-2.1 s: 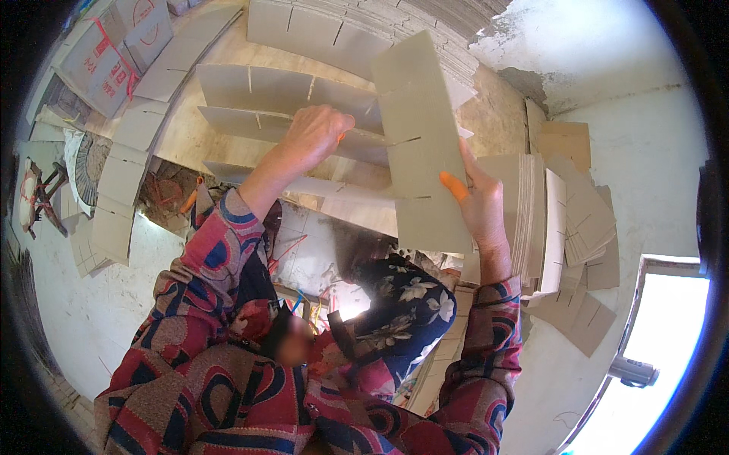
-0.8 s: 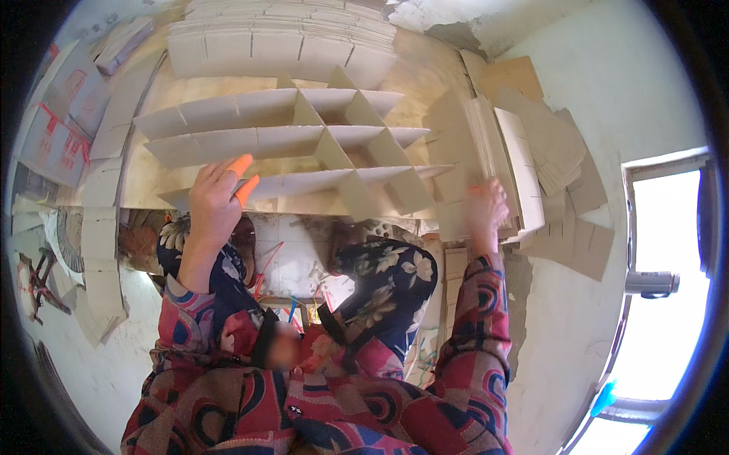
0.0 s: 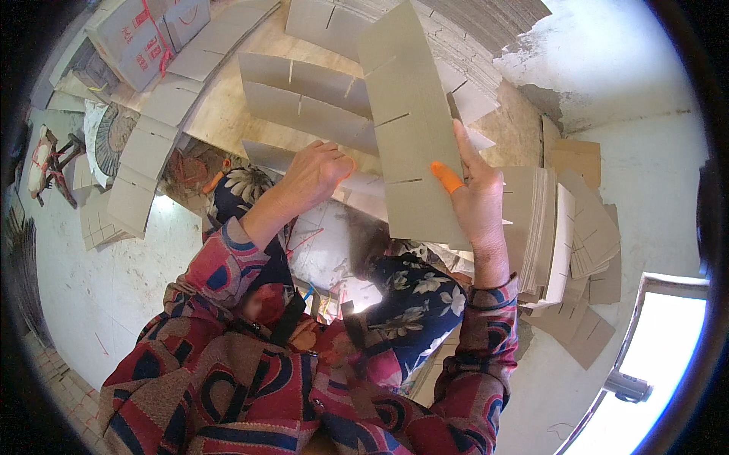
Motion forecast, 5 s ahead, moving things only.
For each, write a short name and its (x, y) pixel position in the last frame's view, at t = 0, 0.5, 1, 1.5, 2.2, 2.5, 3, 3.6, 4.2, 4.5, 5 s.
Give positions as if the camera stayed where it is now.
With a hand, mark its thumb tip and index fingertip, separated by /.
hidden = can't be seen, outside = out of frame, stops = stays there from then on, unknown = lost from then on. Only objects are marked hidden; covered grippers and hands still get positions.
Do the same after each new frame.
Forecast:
cardboard divider grid: (325, 125) (327, 123) (335, 124) (363, 137) (394, 150) (394, 150) (315, 121) (290, 107) (389, 119) (353, 122) (346, 123)
short slotted cardboard strip: (416, 125) (399, 119) (384, 124) (365, 133) (371, 143) (371, 143) hidden hidden hidden hidden hidden
short slotted cardboard strip: hidden hidden hidden hidden (506, 219) (511, 218) (386, 100) (331, 95) (320, 91) (313, 107) (303, 110)
left hand: (342, 176)/(340, 174) (346, 172)/(349, 167) (348, 170)/(346, 171) (352, 169)/(357, 164) (328, 155)/(332, 124) (311, 154)/(313, 124) (296, 154)/(298, 138) (299, 149)/(296, 149) (310, 149)/(307, 142) (308, 150)/(310, 141) (309, 154)/(319, 114)
right hand: (440, 168)/(460, 122) (425, 159)/(440, 114) (407, 157)/(415, 113) (383, 161)/(377, 145) (510, 249)/(518, 250) (525, 249)/(531, 250) (420, 159)/(450, 109) (357, 130)/(369, 78) (345, 124)/(354, 74) (329, 132)/(332, 92) (381, 87)/(410, 70)

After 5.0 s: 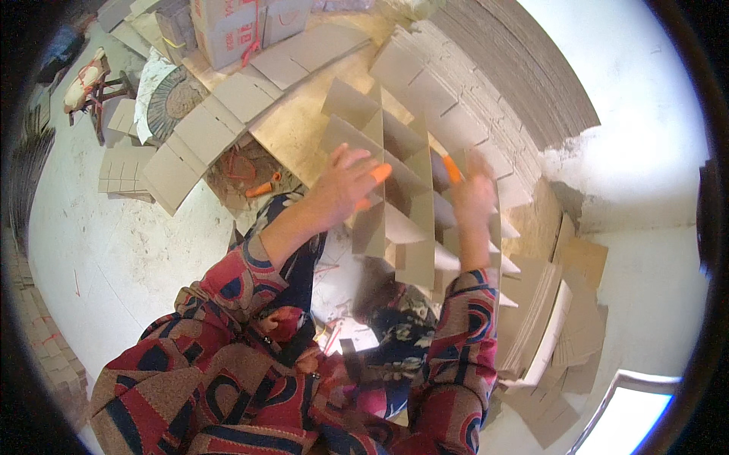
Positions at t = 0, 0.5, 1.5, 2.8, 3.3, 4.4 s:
cardboard divider grid: (412, 188) (423, 201) (431, 123) stops
short slotted cardboard strip: hidden hidden (514, 300) (561, 227) (559, 215) (545, 203)
long slotted cardboard strip: hidden hidden hidden (470, 145) (455, 153) (435, 268)
left hand: (367, 202)/(391, 171) (401, 184)/(404, 181) (310, 123)/(314, 109) (488, 150)/(496, 148) (487, 194)/(489, 192) (479, 152)/(493, 143)
right hand: (446, 162)/(474, 153) (436, 228)/(445, 215) (496, 333)/(498, 336) (534, 254)/(557, 256) (526, 248)/(554, 246) (496, 249)/(533, 237)

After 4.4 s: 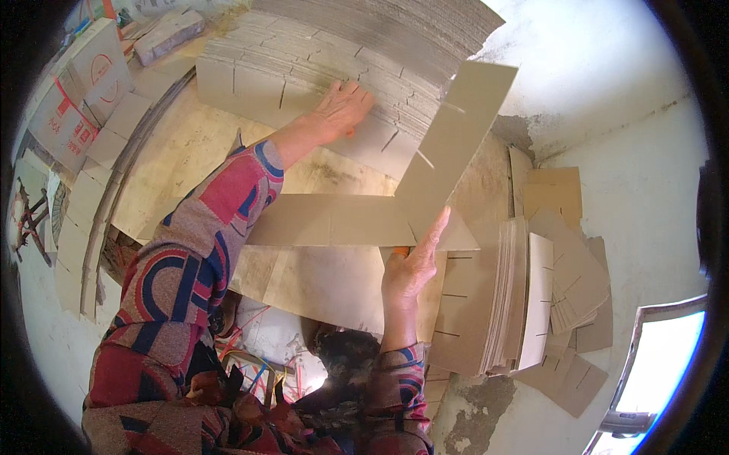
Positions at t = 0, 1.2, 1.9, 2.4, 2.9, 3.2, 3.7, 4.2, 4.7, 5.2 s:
short slotted cardboard strip: (450, 154) (448, 194) (416, 176) (415, 198) (411, 290) (408, 297) (438, 315) (346, 278) stops
long slotted cardboard strip: (325, 220) (325, 220) (325, 220) (325, 220) (325, 220) (325, 220) (325, 220) (325, 220) (262, 290) (251, 285)
long slotted cardboard strip: (319, 119) (273, 211) stops
long slotted cardboard strip: hidden hidden (310, 107) (322, 115) (296, 175) (299, 179) (267, 174) stops
short slotted cardboard strip: hidden hidden hidden hidden hidden hidden hidden (474, 293) (471, 285) (374, 266)
left hand: (351, 126)/(363, 107) (381, 167)/(378, 132) (366, 117)/(365, 112) (385, 129)/(378, 123) (365, 183)/(363, 174) (363, 189)/(366, 180) (303, 260)/(300, 224) (282, 237)/(294, 207) (299, 283)/(292, 276) (307, 288)/(300, 281)
right hand: (404, 241)/(447, 208) (412, 259)/(447, 223) (395, 267)/(424, 224) (399, 281)/(423, 234) (395, 310)/(414, 267) (391, 312)/(406, 269) (408, 314)/(424, 279) (482, 313)/(493, 314) (478, 311)/(517, 278) (403, 283)/(434, 235)

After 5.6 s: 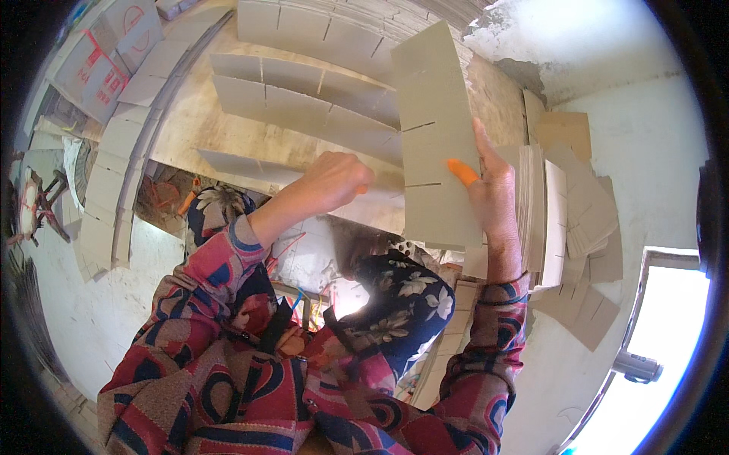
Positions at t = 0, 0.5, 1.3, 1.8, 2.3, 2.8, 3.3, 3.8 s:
long slotted cardboard strip: (313, 182) (311, 183) (316, 183) (328, 179) (328, 179) (337, 183) stops
long slotted cardboard strip: (328, 119) (328, 119) (328, 119) (330, 120) (344, 132) stops
short slotted cardboard strip: (439, 134) (435, 141) (407, 141) (405, 144) (401, 145) (395, 153) stops
short slotted cardboard strip: hidden hidden hidden hidden hidden hidden (497, 202) (550, 177)
left hand: (360, 190)/(351, 183) (363, 192)/(359, 187) (361, 186)/(358, 184) (359, 122)/(359, 115) (370, 149)/(370, 135) (365, 186)/(365, 180) (336, 173)/(336, 149) (323, 183)/(320, 161)
right hand: (454, 161)/(476, 118) (452, 172)/(471, 130) (423, 158)/(428, 117) (423, 185)/(433, 144) (429, 182)/(435, 145) (409, 213)/(409, 188) (502, 239)/(515, 234) (549, 215)/(556, 219)

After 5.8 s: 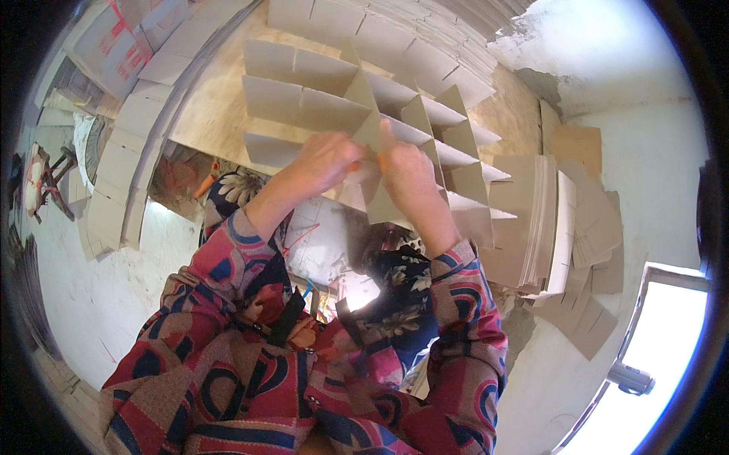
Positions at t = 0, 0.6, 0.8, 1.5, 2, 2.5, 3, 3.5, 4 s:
long slotted cardboard strip: (359, 173) (385, 178) (385, 178) (318, 158) (306, 159) (352, 168) hidden hidden hidden
short slotted cardboard strip: (367, 131) (382, 138) (382, 138) hidden hidden hidden hidden hidden hidden
short slotted cardboard strip: hidden (508, 205) (512, 209) (353, 87) (324, 95) (308, 118) hidden hidden hidden
cardboard divider grid: hidden hidden hidden hidden hidden hidden (349, 119) (267, 77) (128, 132)
left hand: (352, 166)/(352, 160) (362, 175)/(388, 132) (334, 153)/(344, 110) (296, 148)/(295, 136) (301, 147)/(296, 138) (304, 145)/(305, 140) (317, 119)/(352, 68) (286, 97)/(306, 77) (156, 123)/(144, 122)
right hand: (383, 157)/(382, 131) (510, 246)/(527, 245) (516, 243)/(529, 248) (385, 140)/(414, 86) (353, 133)/(360, 79) (319, 155)/(320, 118) (412, 115)/(446, 94) (430, 137)/(432, 116) (518, 242)/(529, 237)

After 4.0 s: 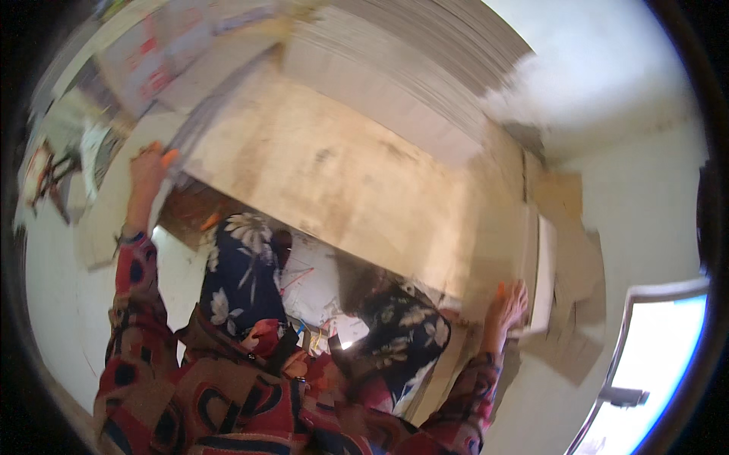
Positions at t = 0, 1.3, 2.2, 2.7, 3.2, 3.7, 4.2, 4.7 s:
cardboard divider grid: (142, 154) (172, 129) stops
short slotted cardboard strip: (496, 256) (506, 161) (497, 148) (487, 147) (470, 156) (477, 148) (477, 147) (469, 158)
long slotted cardboard strip: hidden (381, 101) (355, 125) (355, 128) (378, 177) (398, 191) stops
long slotted cardboard strip: hidden hidden hidden hidden hidden (377, 98) (383, 107) (405, 130)
left hand: (169, 152)/(157, 148) (412, 120)/(423, 101) (418, 157)/(419, 156) (421, 167)/(423, 165) (435, 210)/(440, 195) (415, 112)/(425, 101) (424, 118)/(426, 116) (445, 155)/(449, 148)
right hand: (502, 285)/(512, 280) (487, 205)/(515, 198) (474, 202)/(505, 191) (470, 200)/(498, 187) (458, 209)/(484, 185) (456, 211)/(479, 185) (455, 209)/(486, 181) (454, 214)/(473, 185)

